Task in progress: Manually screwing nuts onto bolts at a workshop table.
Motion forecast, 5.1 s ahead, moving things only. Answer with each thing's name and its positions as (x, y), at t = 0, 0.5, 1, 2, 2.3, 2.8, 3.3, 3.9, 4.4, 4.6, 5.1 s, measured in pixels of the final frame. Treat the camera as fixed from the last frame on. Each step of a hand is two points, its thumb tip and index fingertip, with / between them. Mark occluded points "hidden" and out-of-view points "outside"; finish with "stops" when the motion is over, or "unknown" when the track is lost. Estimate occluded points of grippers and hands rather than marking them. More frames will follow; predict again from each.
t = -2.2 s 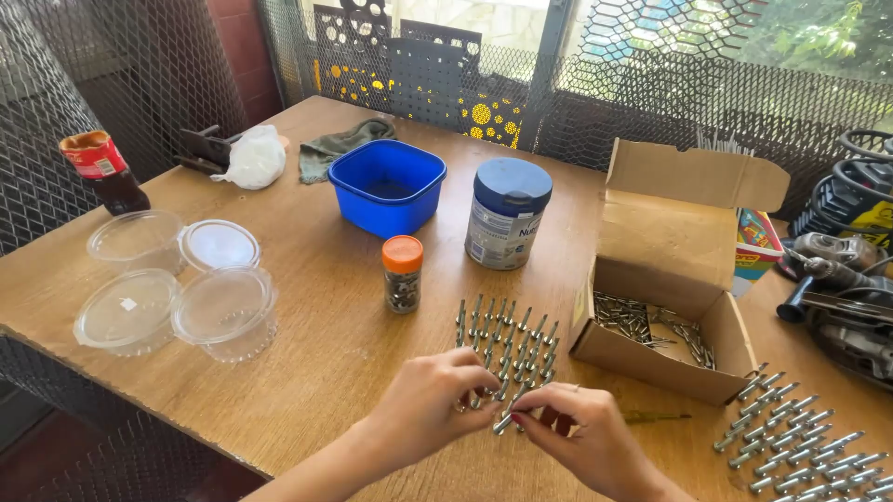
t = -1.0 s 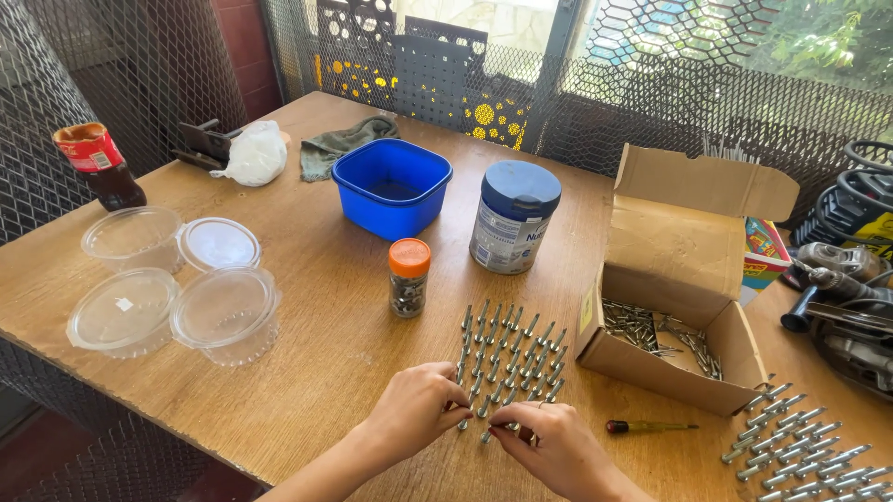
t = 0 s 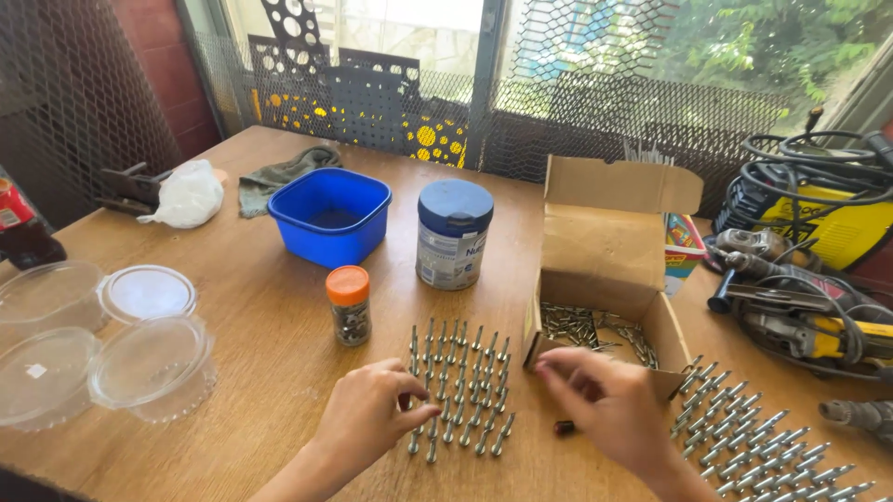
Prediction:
silver bolt: hidden hidden hidden hidden (618, 316) (636, 315) (682, 340) (852, 499) outside outside outside
left hand: (441, 412)/(423, 403) (570, 325)/(566, 325) (574, 327)/(577, 328) (600, 342)/(584, 329) (616, 314)/(598, 312) (650, 307)/(634, 302) (615, 350)/(605, 344) (616, 359)/(597, 356) (622, 343)/(612, 347) (625, 342)/(614, 342) (598, 328)/(596, 326)
right hand: (545, 378)/(541, 365) (698, 323)/(691, 311) (736, 311)/(730, 297) (736, 320)/(733, 307) (710, 325)/(705, 309) (647, 326)/(640, 312) (689, 341)/(689, 317) (862, 501)/(862, 500) outside outside outside

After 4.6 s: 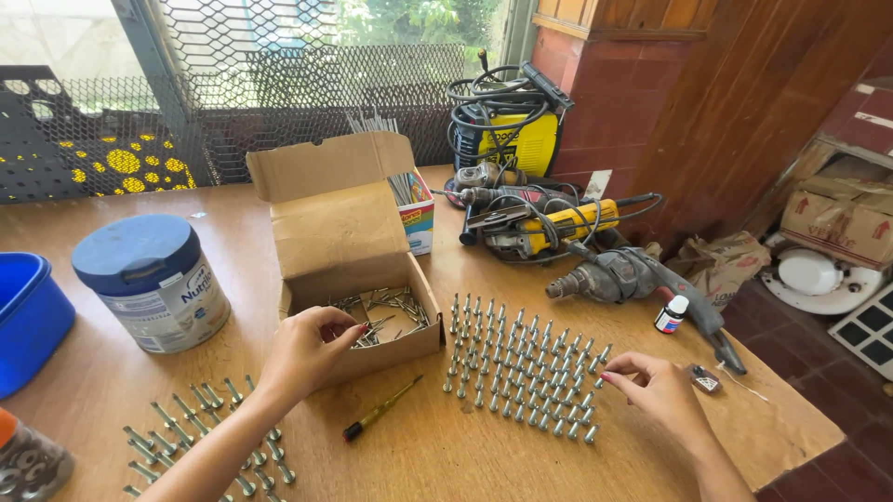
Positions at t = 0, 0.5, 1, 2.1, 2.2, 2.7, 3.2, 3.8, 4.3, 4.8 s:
silver bolt: hidden hidden hidden (355, 298) (358, 302) (388, 349) (595, 362) (607, 403) hidden hidden
left hand: (363, 329)/(358, 332) (342, 323)/(342, 321) (356, 334)/(356, 325) (340, 312)/(341, 303) (340, 314)/(346, 308) (369, 369)/(366, 359) (337, 337)/(334, 328) (327, 350)/(342, 345) (342, 336)/(344, 330) (344, 337)/(349, 331)
right hand: (604, 377)/(604, 377) (604, 378)/(609, 373) (548, 294)/(542, 288) (464, 301)/(461, 294) (437, 314)/(434, 302) (405, 349)/(401, 345) (613, 361)/(604, 353) (619, 404)/(617, 397) unknown

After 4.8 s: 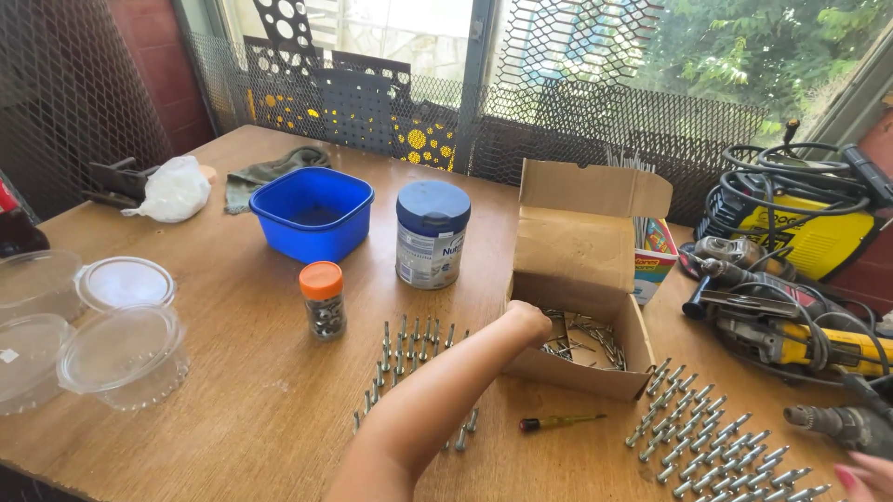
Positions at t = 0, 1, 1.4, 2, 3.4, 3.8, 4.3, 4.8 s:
silver bolt: hidden (595, 349) (601, 362) (858, 472) outside hidden hidden hidden
left hand: (537, 339)/(539, 336) (593, 350)/(586, 320) (602, 366)/(602, 346) (598, 387)/(604, 364) (562, 339)/(570, 334) (538, 318)/(549, 317) (522, 318)/(529, 328) (557, 343)/(563, 350)
right hand: (837, 469)/(849, 440) (603, 386)/(599, 357) (620, 384)/(612, 371) outside/(892, 488) outside (782, 446)/(786, 429) (727, 454)/(729, 433) (720, 460)/(718, 436)

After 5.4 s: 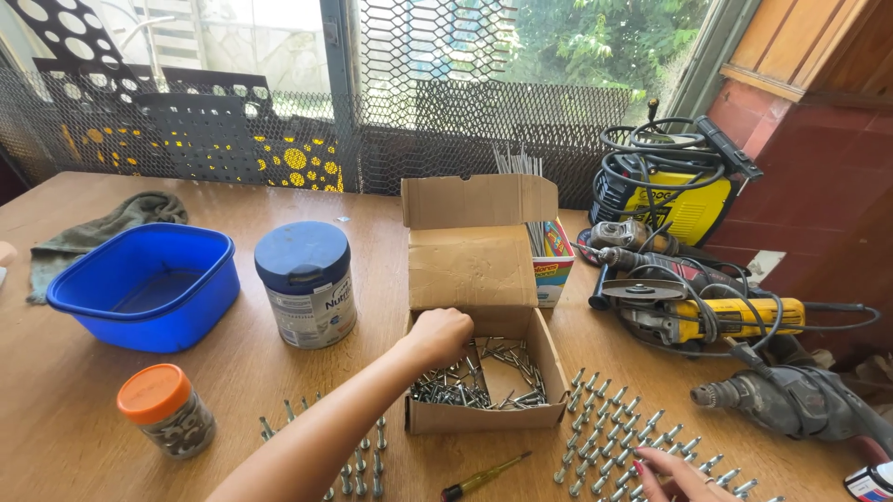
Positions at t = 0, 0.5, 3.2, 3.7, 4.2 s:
left hand: (459, 349)/(454, 347) (483, 366)/(480, 371) (451, 363)/(447, 355) (454, 367)/(448, 345) (454, 364)/(451, 361)
right hand: (635, 473)/(630, 444) (615, 475)/(613, 459) unknown

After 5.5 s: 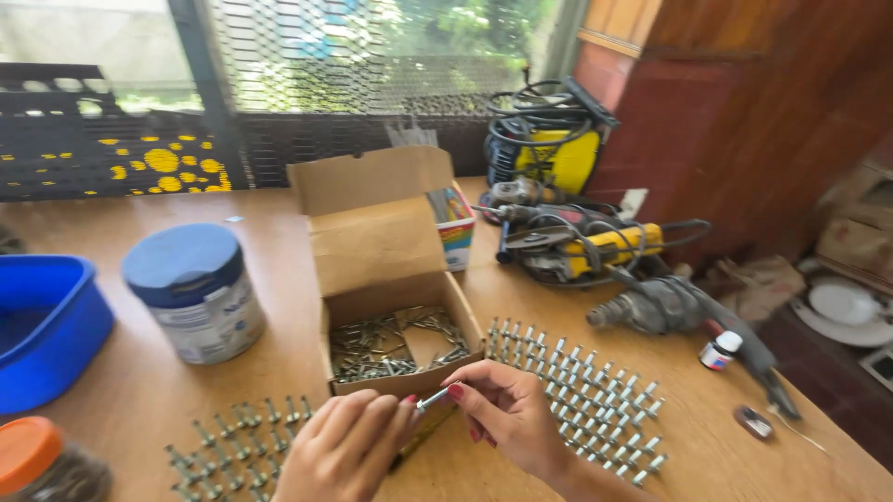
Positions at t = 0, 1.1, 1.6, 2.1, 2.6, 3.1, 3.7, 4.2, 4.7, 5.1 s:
silver bolt: (433, 400) (678, 495) hidden hidden hidden hidden hidden hidden hidden hidden
left hand: (416, 420)/(407, 403) (398, 403)/(396, 390) (399, 399)/(398, 382) (341, 392)/(340, 373) (366, 380)/(365, 376) (386, 415)/(386, 391) (349, 389)/(360, 392) (385, 354)/(390, 360) (388, 342)/(379, 347) (435, 374)/(434, 373)
right hand: (453, 390)/(444, 389) (687, 498)/(687, 494) unknown

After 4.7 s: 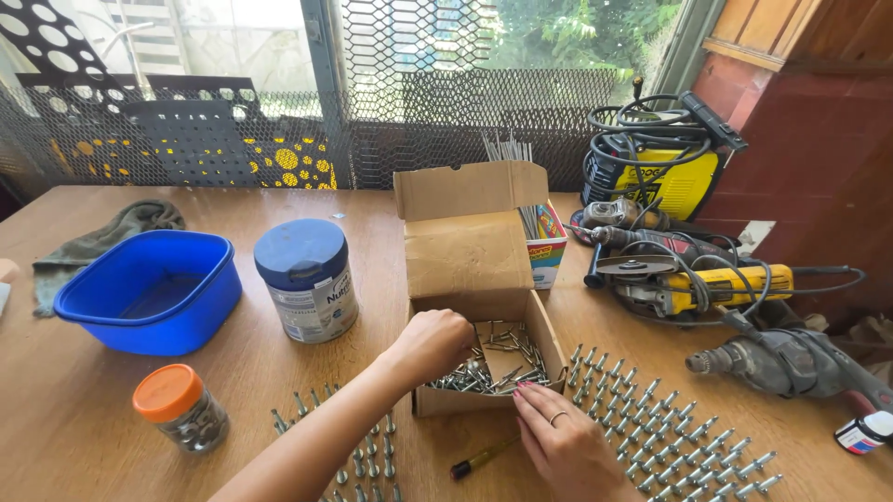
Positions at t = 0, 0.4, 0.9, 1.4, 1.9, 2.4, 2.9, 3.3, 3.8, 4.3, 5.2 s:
silver bolt: hidden (511, 403) (550, 432) (768, 496) (793, 501) outside hidden hidden hidden hidden hidden
silver bolt: hidden hidden hidden hidden hidden hidden (552, 386) (554, 427) (450, 427) outside hidden
left hand: (463, 349)/(454, 353) (509, 391)/(507, 389) (516, 374)/(508, 369) (446, 375)/(455, 379) (451, 378)/(458, 381) (453, 380)/(451, 372) (522, 401)/(524, 400) (542, 456)/(535, 456) (421, 463)/(414, 444) outside/(275, 496) (315, 487)/(304, 475)
right hand: (520, 421)/(513, 392) (523, 424)/(524, 393) (548, 443)/(548, 415) outside/(762, 484) outside/(796, 493) outside/(779, 495) outside/(843, 499) (628, 460)/(620, 437) (458, 418)/(455, 396) outside outside

